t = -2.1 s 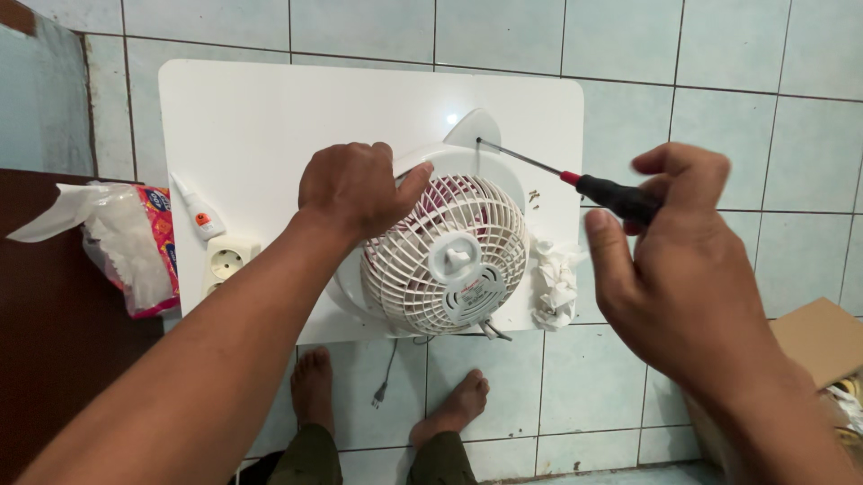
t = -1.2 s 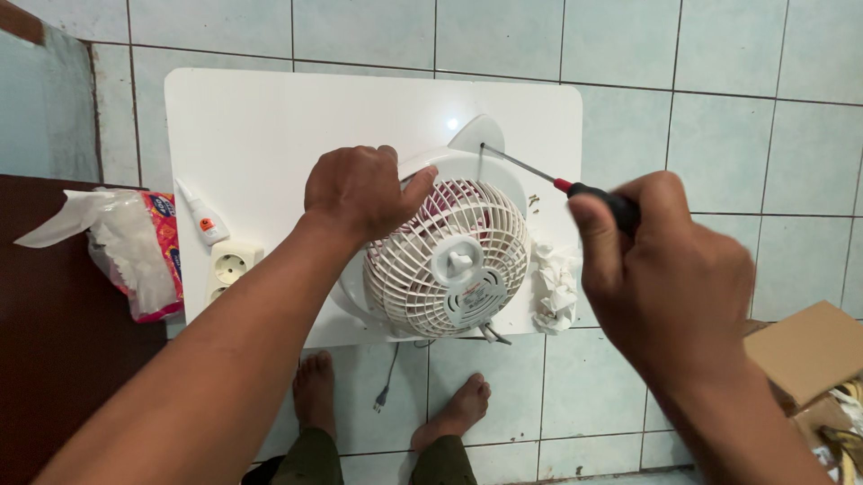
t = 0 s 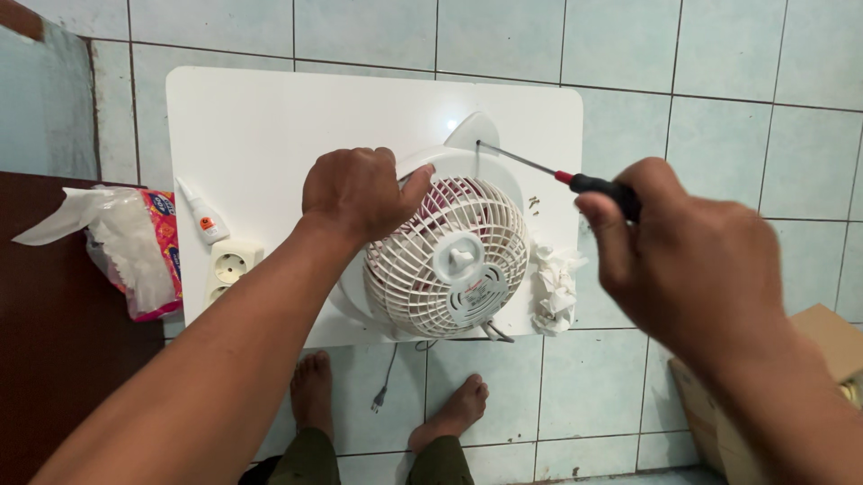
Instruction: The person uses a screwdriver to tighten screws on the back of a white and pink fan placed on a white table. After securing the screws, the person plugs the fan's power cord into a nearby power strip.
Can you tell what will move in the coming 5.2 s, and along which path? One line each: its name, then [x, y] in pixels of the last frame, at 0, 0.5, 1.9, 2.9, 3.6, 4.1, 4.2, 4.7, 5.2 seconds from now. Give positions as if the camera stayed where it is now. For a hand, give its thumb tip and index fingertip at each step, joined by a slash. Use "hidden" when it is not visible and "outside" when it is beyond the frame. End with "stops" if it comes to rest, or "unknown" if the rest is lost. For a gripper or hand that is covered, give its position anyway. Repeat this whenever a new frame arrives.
black and red screwdriver: [568, 179] [558, 199] [572, 223] [670, 299] [646, 232] [636, 227] [636, 226] [663, 232] [615, 230]
white and pink fan: [436, 244] [436, 244] [435, 247] [420, 228] [400, 223] [402, 223] [404, 222] [403, 224] [406, 217]
small metal screw: [535, 213] [535, 213] [535, 213] [535, 213] [535, 213] [540, 209] [540, 209] [541, 191] [506, 179]
left hand: [426, 172]/[381, 185] [426, 174]/[382, 186] [424, 179]/[380, 191] [398, 155]/[356, 173] [366, 144]/[330, 169] [372, 142]/[336, 167] [372, 144]/[338, 168] [374, 143]/[338, 166] [369, 140]/[346, 162]
right hand: [590, 205]/[627, 207] [573, 231]/[608, 221] [590, 255]/[622, 237] [705, 314]/[714, 308] [681, 229]/[681, 232] [672, 220]/[671, 225] [671, 220]/[670, 224] [712, 233]/[712, 231] [650, 242]/[657, 231]

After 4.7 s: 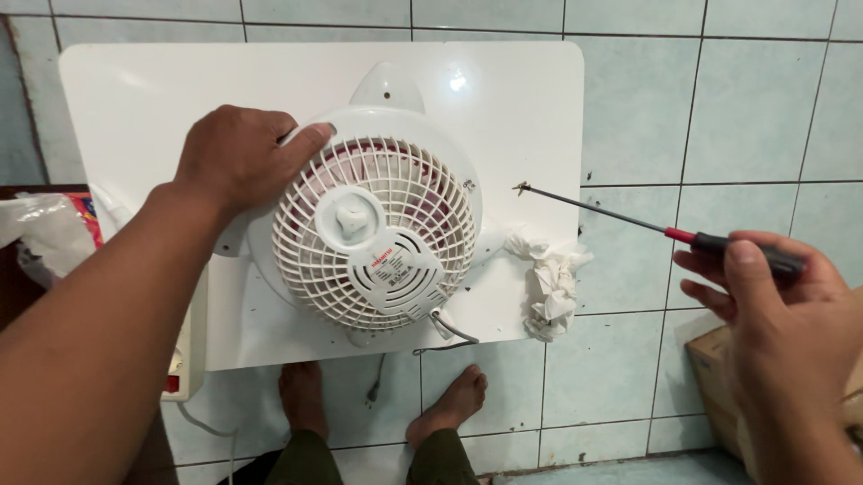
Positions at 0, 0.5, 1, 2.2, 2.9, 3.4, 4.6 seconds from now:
black and red screwdriver: [677, 234] [616, 235] [602, 233] [596, 232] [596, 231] [593, 231] [552, 192]
small metal screw: [523, 187] [478, 174] [473, 176] [469, 178] [472, 176] [469, 174] [465, 184]
right hand: [742, 240]/[741, 234] [659, 254]/[669, 237] [644, 249]/[651, 237] [640, 248]/[643, 237] [642, 245]/[642, 236] [634, 247]/[640, 235] [597, 209]/[639, 198]

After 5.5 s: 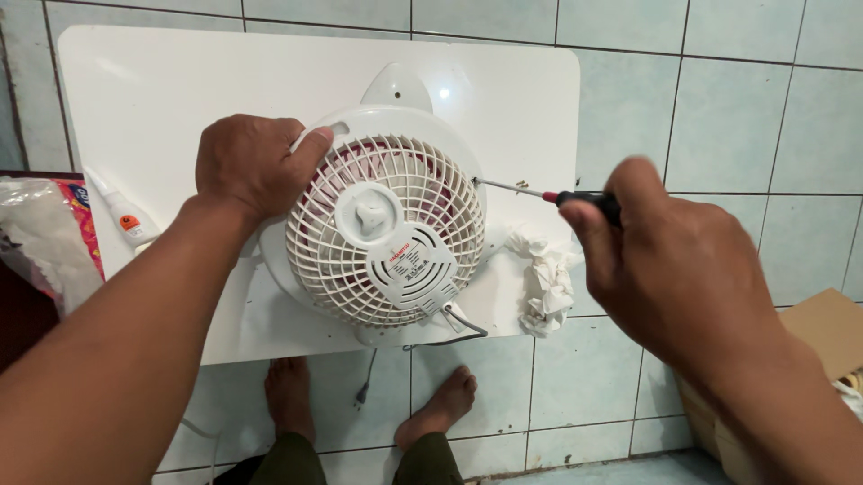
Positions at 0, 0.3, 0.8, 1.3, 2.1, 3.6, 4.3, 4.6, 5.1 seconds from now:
black and red screwdriver: [554, 198] [550, 201] [549, 204] [540, 198] [539, 196] [535, 196] [544, 204] [534, 204] [536, 199]
small metal screw: [476, 181] [472, 181] [467, 183] [465, 182] [457, 181] [467, 172] [462, 176] stops
left hand: [324, 133]/[302, 160] [324, 133]/[302, 159] [325, 132]/[299, 160] [325, 131]/[299, 158] [324, 135]/[298, 163] [444, 160]/[444, 154] [428, 153]/[430, 158] [424, 155]/[426, 158] [421, 155]/[425, 158]
right hand: [577, 214]/[625, 212] [573, 224]/[613, 210] [582, 214]/[626, 218] [564, 224]/[602, 185] [560, 208]/[598, 195] [559, 231]/[573, 199] [585, 225]/[616, 222] [567, 226]/[599, 223] [561, 219]/[603, 214]

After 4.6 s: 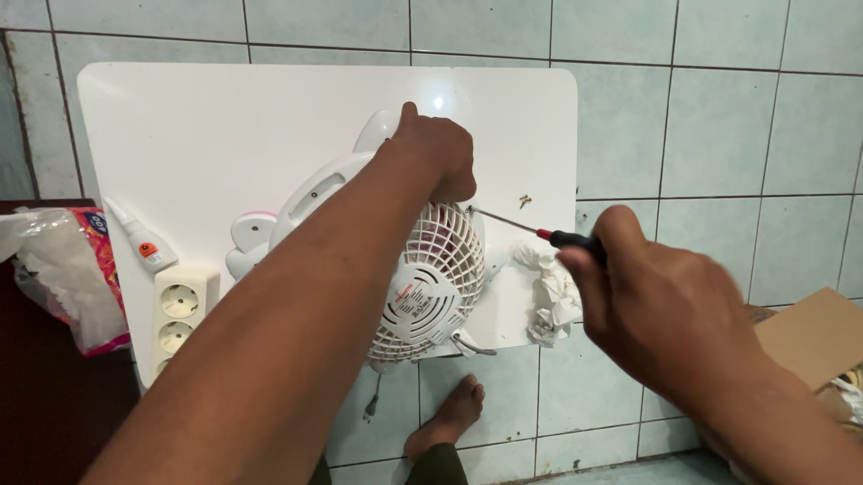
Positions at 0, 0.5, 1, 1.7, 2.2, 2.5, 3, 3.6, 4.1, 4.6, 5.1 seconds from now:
black and red screwdriver: [546, 234] [548, 230] [542, 223] [545, 240] [537, 238] [532, 244] [534, 253] [541, 251] [532, 229] [546, 226] [534, 228]
white and pink fan: [380, 255] [380, 256] [375, 261] [372, 259] [373, 260] [373, 265] [364, 269] stops
small metal screw: [471, 209] [471, 208] [466, 214] [460, 209] [461, 209] [457, 209] [451, 212] [447, 210] stops
left hand: [433, 183]/[435, 184] [431, 183]/[434, 185] [437, 189]/[434, 186] [428, 185]/[421, 186] [432, 196]/[420, 190] [445, 202]/[426, 188] [443, 204]/[421, 186] [437, 200]/[415, 186] [435, 205]/[415, 187] [435, 204]/[412, 189] [427, 204]/[409, 187]
right hand: [579, 256]/[610, 253] [574, 249]/[613, 244] [572, 237]/[591, 238] [572, 259]/[604, 269] [563, 268]/[558, 241] [557, 272]/[554, 255] [563, 279]/[563, 266] [558, 271]/[569, 257] [546, 236]/[575, 242] [582, 223]/[604, 204] [564, 245]/[593, 207]

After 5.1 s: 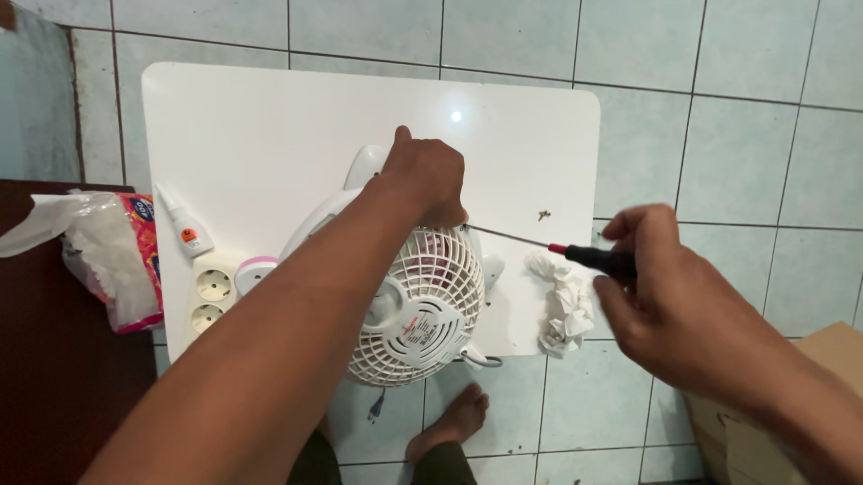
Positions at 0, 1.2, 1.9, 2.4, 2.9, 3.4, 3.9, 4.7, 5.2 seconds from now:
black and red screwdriver: [558, 249] [597, 264] [669, 262] [652, 257] [670, 264] [668, 339] [626, 360] [604, 345] [608, 342]
small metal screw: hidden [552, 214] [552, 214] [558, 217] [568, 217] [535, 253] [519, 275] [506, 270] [510, 267]
left hand: [452, 218]/[435, 201] [445, 218]/[424, 205] [445, 216]/[428, 202] [443, 213]/[432, 192] [446, 198]/[436, 170] [384, 393]/[376, 396] [511, 354]/[503, 335] [513, 364]/[515, 365] [538, 356]/[552, 354]
right hand: [587, 268]/[617, 233] [638, 270]/[646, 299] [698, 285]/[711, 268] [680, 277]/[691, 262] [702, 291]/[714, 273] [717, 382]/[719, 356] [663, 399]/[667, 377] [638, 378]/[639, 357] [638, 379]/[644, 356]

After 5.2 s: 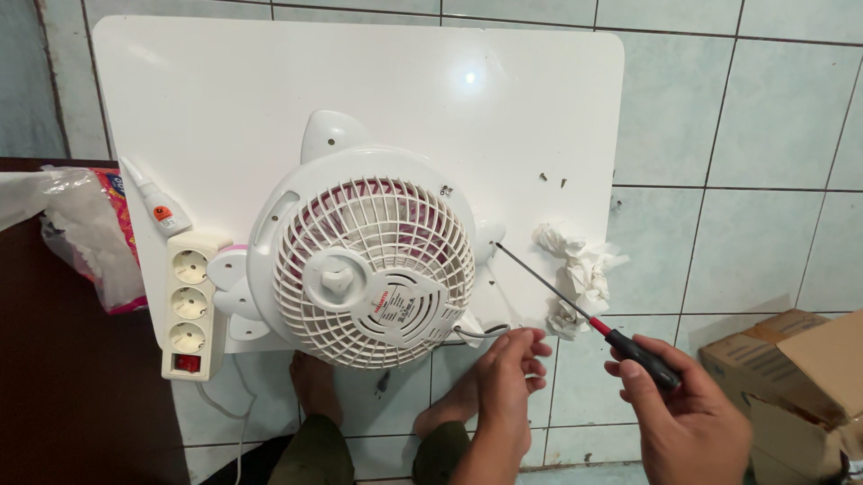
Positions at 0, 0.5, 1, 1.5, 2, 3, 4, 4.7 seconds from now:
black and red screwdriver: [599, 325] [575, 315] [572, 292] [569, 285] [565, 286] [568, 277] [551, 256] [549, 250]
small metal screw: [496, 242] [493, 242] [494, 242] [490, 241] [485, 240] [488, 237] [479, 234] [476, 229]
left hand: [525, 337]/[540, 336] [534, 304]/[561, 292] [532, 282]/[560, 269] [547, 267]/[556, 268] [545, 271]/[552, 267] [517, 317]/[515, 303] [468, 271]/[438, 203] [467, 270]/[433, 202]
right hand: [628, 365]/[638, 341] [597, 356]/[621, 327] [596, 323]/[620, 305] [615, 328]/[644, 317] [611, 334]/[631, 301] [610, 319]/[625, 285] [576, 276]/[614, 265] [576, 276]/[602, 279]

